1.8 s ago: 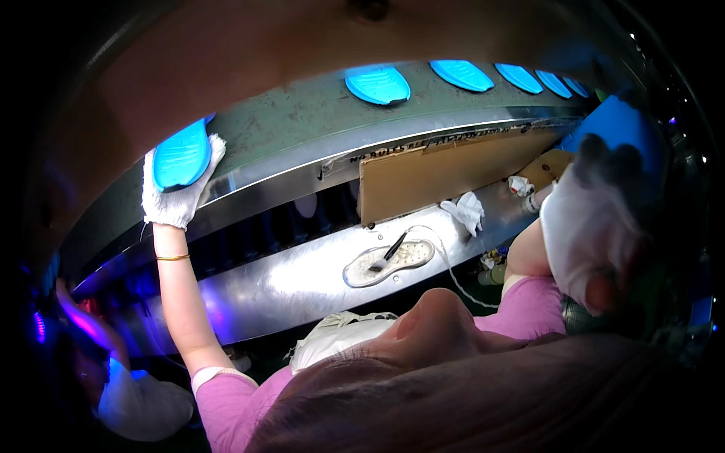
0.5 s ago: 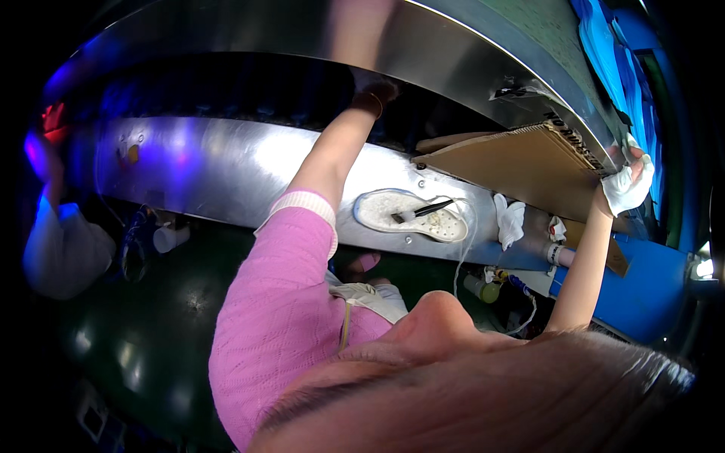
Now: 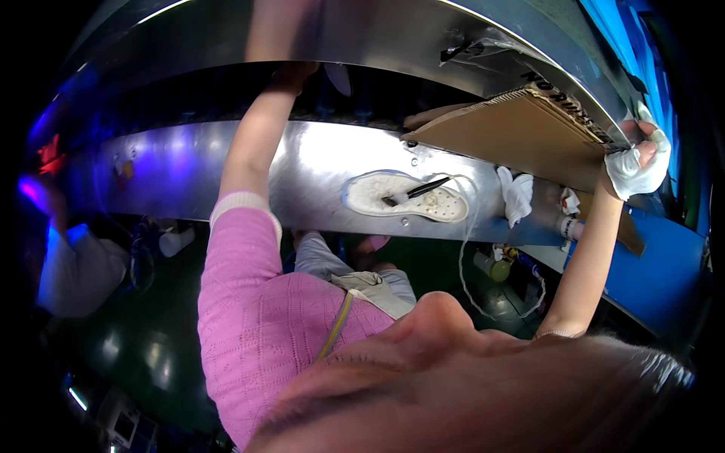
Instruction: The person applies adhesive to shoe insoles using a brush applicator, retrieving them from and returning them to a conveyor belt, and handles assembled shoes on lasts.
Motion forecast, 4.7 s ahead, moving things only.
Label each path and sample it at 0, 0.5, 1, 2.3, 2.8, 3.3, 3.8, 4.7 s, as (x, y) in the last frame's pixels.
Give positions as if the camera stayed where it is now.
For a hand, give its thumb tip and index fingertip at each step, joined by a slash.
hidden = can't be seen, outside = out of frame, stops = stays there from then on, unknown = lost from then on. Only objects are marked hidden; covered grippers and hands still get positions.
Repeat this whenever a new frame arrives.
black and blue shoe on a last: hidden hidden hidden hidden (301, 116) (277, 202) (274, 183) (269, 237)
left hand: (327, 29)/(330, 27) (278, 172)/(301, 117) (283, 169)/(292, 113) (380, 62)/(376, 45) (290, 90)/(306, 68) (254, 229)/(258, 147) (254, 159)/(269, 132) (240, 230)/(276, 169)

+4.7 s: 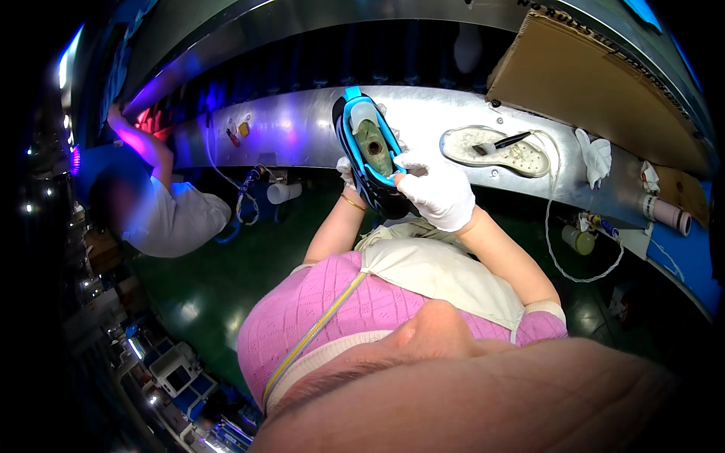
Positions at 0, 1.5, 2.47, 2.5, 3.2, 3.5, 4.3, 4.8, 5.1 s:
black and blue shoe on a last: (372, 153) (381, 125) hidden hidden hidden hidden hidden hidden hidden
left hand: (348, 149)/(378, 111) (357, 130)/(374, 119) unknown
right hand: (404, 184)/(395, 177) (513, 91)/(509, 69) (637, 52)/(640, 33) (637, 52)/(640, 32) (631, 51)/(639, 37) (632, 53)/(637, 37) (630, 53)/(637, 37) (627, 44)/(636, 28) (634, 58)/(648, 45)

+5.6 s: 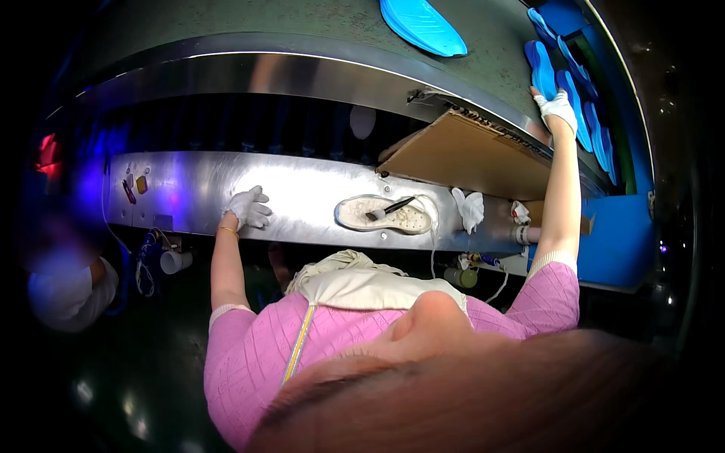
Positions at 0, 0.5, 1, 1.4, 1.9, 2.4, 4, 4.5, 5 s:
blue shoe sole: (421, 25) (421, 25) (421, 25) (429, 18) (536, 64) (534, 69) (534, 69) (540, 73) (567, 111)
blue shoe sole: (572, 104) (574, 118) (590, 138) (593, 143) hidden hidden hidden hidden hidden
blue shoe sole: hidden hidden hidden hidden hidden hidden hidden (123, 110) (280, 228)
left hand: (257, 189)/(265, 203) (259, 217)/(259, 216) (375, 78)/(349, 6) (461, 46)/outside (556, 109)/(529, 73) (221, 9)/outside (95, 61)/(93, 54) unknown
right hand: (532, 91)/(564, 95) (574, 126)/(593, 126) (576, 127)/(593, 132) (562, 127)/(580, 124) (569, 128)/(589, 123) (565, 115)/(575, 104) (501, 93)/(509, 81) (535, 94)/(559, 101) (531, 129)/(545, 127)

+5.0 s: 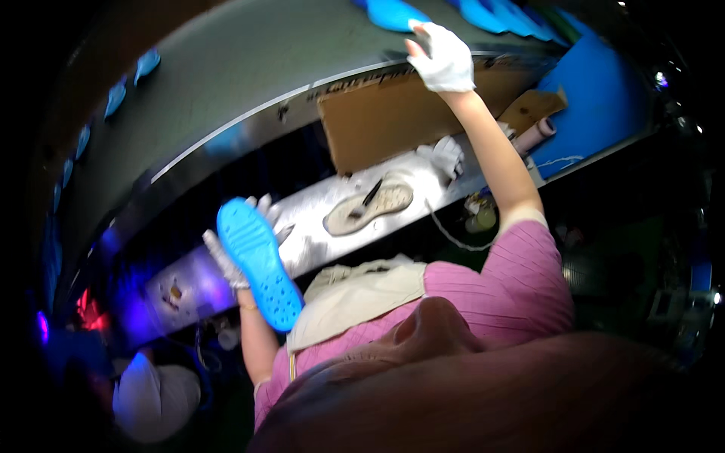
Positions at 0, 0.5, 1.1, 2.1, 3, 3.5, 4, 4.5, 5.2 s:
blue shoe sole: (393, 14) (413, 27) stops
blue shoe sole: (259, 263) (269, 266) (259, 269) (278, 239) (278, 253) (227, 226) (203, 219) (255, 198) (266, 211)
black glue brush with hose: (367, 198) (369, 200) (368, 203) (279, 225) (316, 244) (295, 259) (294, 232) (296, 239) (311, 219)
left hand: (206, 232)/(251, 197) (217, 234)/(269, 203) (202, 260)/(242, 219) (223, 240)/(261, 198) (224, 253)/(275, 220) (196, 253)/(248, 193) (179, 262)/(227, 186) (219, 202)/(268, 175) (254, 183)/(275, 188)
right hand: (409, 51)/(421, 39) (381, 182)/(381, 184) (365, 214)/(362, 209) (268, 232)/(269, 211) (311, 252)/(310, 244) (286, 261)/(286, 258) (294, 241)/(296, 231) (298, 248)/(296, 243) (304, 235)/(304, 233)

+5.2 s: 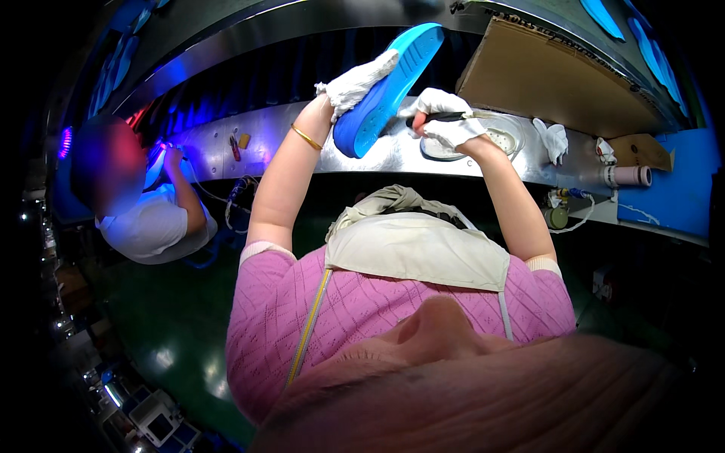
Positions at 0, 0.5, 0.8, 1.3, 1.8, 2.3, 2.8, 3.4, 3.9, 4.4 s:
blue shoe sole: (387, 91) (353, 107) (405, 124) (388, 105) (370, 94) (372, 70) (354, 63) (359, 66) (418, 87) (427, 97)
black glue brush with hose: (436, 117) (435, 111) (449, 92) (429, 130) (417, 150) (411, 148) (416, 132) (419, 167) (415, 144) (474, 126)
left hand: (394, 57)/(404, 75) (323, 85)/(368, 83) (369, 87)/(415, 89) (338, 74)/(397, 70) (320, 65)/(378, 59) (321, 83)/(387, 57) (302, 84)/(368, 48) (305, 56)/(376, 42) (387, 55)/(413, 74) (396, 65)/(422, 85)
right hand: (419, 129)/(421, 126) (428, 114)/(436, 104) (433, 93)/(443, 87) (410, 141)/(415, 129) (405, 155)/(406, 144) (401, 146)/(403, 142) (404, 140)/(405, 135) (408, 174)/(412, 165) (410, 154)/(410, 148) (451, 137)/(454, 130)

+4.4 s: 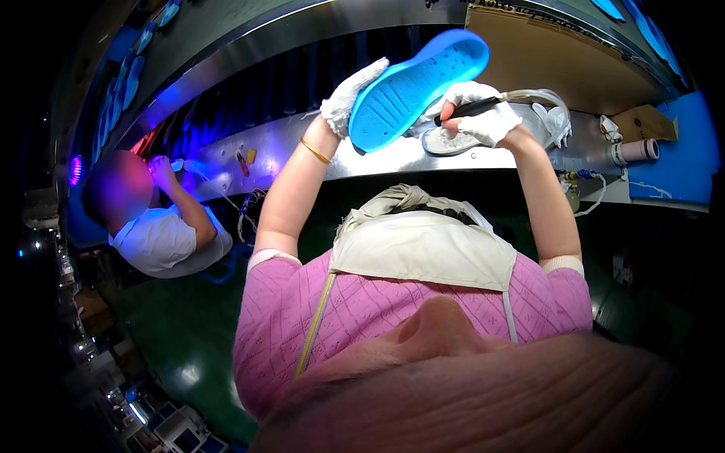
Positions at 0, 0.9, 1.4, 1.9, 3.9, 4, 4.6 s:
blue shoe sole: (415, 91) (422, 88) (435, 94) (431, 89) (437, 82) (437, 82) (447, 91)
black glue brush with hose: (462, 111) (453, 127) (498, 80) (482, 131) (484, 167) (487, 165) (498, 86)
left hand: (379, 63)/(409, 79) (383, 80)/(430, 85) (394, 80)/(447, 91) (394, 76)/(439, 87) (400, 64)/(445, 76) (400, 64)/(444, 76) (402, 70)/(459, 85)
right hand: (441, 126)/(442, 118) (429, 131)/(435, 125) (480, 77)/(491, 69) (469, 143)/(473, 129) (485, 165)/(482, 161) (484, 171)/(481, 168) (492, 88)/(501, 81)

